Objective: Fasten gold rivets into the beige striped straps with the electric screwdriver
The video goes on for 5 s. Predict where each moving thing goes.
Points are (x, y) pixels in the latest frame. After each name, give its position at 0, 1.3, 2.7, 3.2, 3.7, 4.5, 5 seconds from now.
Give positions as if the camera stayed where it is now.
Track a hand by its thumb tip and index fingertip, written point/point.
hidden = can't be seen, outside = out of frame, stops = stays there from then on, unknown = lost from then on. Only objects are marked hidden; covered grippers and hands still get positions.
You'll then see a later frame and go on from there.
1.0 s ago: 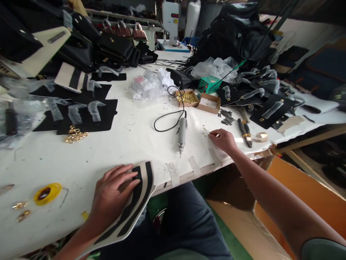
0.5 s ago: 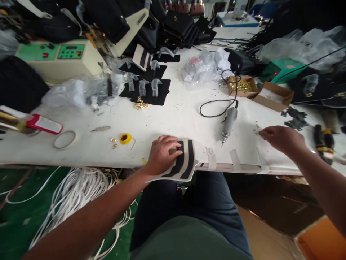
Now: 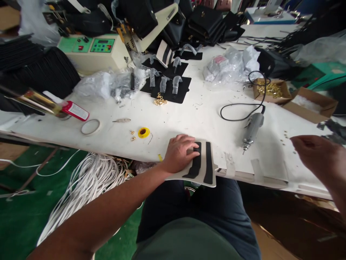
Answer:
beige and black striped bag panel: (196, 165) (201, 167) (204, 159) (190, 159) (194, 159) (198, 159) (202, 166)
grey corded electric screwdriver: (252, 129) (252, 129) hidden hidden (241, 115) (259, 109) (238, 122)
small gold screw rivet: hidden (198, 145) (199, 154) (188, 148) (195, 147) (197, 146) (198, 148)
left hand: (198, 153)/(198, 147) (199, 153)/(197, 146) (202, 160)/(200, 152) (196, 151)/(196, 147) (194, 150)/(196, 146) (198, 152)/(197, 147) (200, 153)/(198, 146)
right hand: (289, 144)/(289, 144) (198, 148)/(200, 150) unknown

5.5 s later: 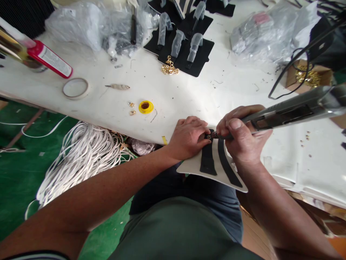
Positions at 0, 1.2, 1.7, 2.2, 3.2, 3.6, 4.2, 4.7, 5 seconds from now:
beige and black striped bag panel: (212, 159) (212, 160) (211, 160) (210, 160) (207, 149) (206, 150) (211, 180) (210, 188) (214, 193)
grey corded electric screwdriver: (281, 116) (275, 113) (275, 116) (281, 110) (295, 98) (244, 117) (246, 123) stops
left hand: (211, 141)/(209, 135) (211, 141)/(209, 135) (210, 141)/(209, 135) (210, 141)/(209, 135) (210, 143)/(209, 136) (208, 143)/(206, 134) (215, 173)/(212, 154) (207, 182)/(208, 178) (212, 180)/(205, 186)

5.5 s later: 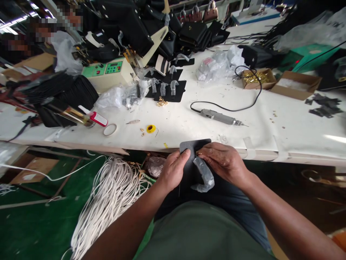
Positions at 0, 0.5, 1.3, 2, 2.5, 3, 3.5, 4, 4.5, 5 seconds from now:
beige and black striped bag panel: (194, 166) (194, 169) (173, 153) (176, 184) (160, 181) (151, 185) (145, 185) (152, 182) (188, 184) (205, 187)
gold ring fitting: (143, 134) (143, 134) (143, 134) (143, 134) (143, 134) (144, 136) (145, 138) (147, 141) (190, 173) (206, 177)
left hand: (190, 150)/(194, 158) (191, 151)/(197, 152) (165, 148)/(172, 139) (180, 188)/(178, 170) (163, 179)/(161, 178) (150, 185)/(148, 185) (144, 180)/(144, 180) (151, 184)/(152, 181) (180, 184)/(186, 180) (198, 184)/(205, 182)
right hand: (204, 158)/(195, 155) (203, 157)/(200, 154) (181, 176)/(181, 154) unknown

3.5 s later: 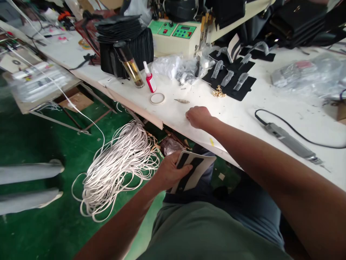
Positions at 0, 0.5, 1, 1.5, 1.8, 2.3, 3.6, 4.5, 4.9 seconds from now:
beige and black striped bag panel: (190, 171) (203, 174) (252, 201) (276, 216) (276, 216) (277, 212) (265, 195) (237, 167) (233, 166)
gold ring fitting: (195, 123) (200, 127) (263, 192) (281, 207) (280, 206) (276, 200) hidden hidden hidden
left hand: (192, 167)/(189, 165) (202, 176)/(204, 174) (238, 194)/(255, 197) (264, 207)/(281, 213) (261, 206)/(283, 214) (267, 205)/(283, 208) (263, 185)/(265, 186) (253, 152)/(251, 149) (248, 149)/(252, 134)
right hand: (191, 119)/(189, 119) (198, 132)/(197, 132) (273, 199)/(267, 186) (295, 213)/(287, 208) (293, 217)/(286, 209) (292, 211)/(280, 205) (287, 194)/(278, 196) (260, 149)/(264, 155) (257, 149)/(255, 153)

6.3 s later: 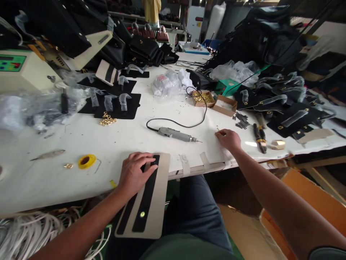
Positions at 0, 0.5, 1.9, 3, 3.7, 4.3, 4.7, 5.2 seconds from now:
beige and black striped bag panel: (144, 196) (148, 196) (149, 195) (150, 195) (151, 198) (149, 203) stops
small gold screw rivet: (142, 214) (144, 215) (145, 215) (148, 214) (149, 215) stops
small gold screw rivet: hidden hidden (198, 152) (198, 154) (196, 152) (153, 164) stops
right hand: (217, 133)/(217, 134) (213, 140)/(214, 141) (199, 151)/(199, 154) (199, 153)/(199, 154) (197, 153)/(198, 153) (155, 165)/(156, 168) (156, 164)/(158, 165) (155, 164)/(158, 166)

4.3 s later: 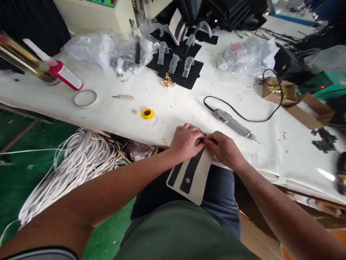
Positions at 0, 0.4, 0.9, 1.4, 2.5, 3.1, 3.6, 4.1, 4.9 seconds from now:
grey corded electric screwdriver: (232, 123) (232, 123) (232, 123) (231, 121) (247, 116) (238, 121) (238, 120) (237, 121) (241, 128)
right hand: (206, 141)/(205, 144) (205, 141)/(206, 142) (206, 140)/(206, 144) (228, 126)/(232, 118) (216, 117)/(220, 127) (209, 124)/(212, 133) (210, 126)/(215, 135) (208, 124)/(211, 132) (236, 132)/(238, 123)

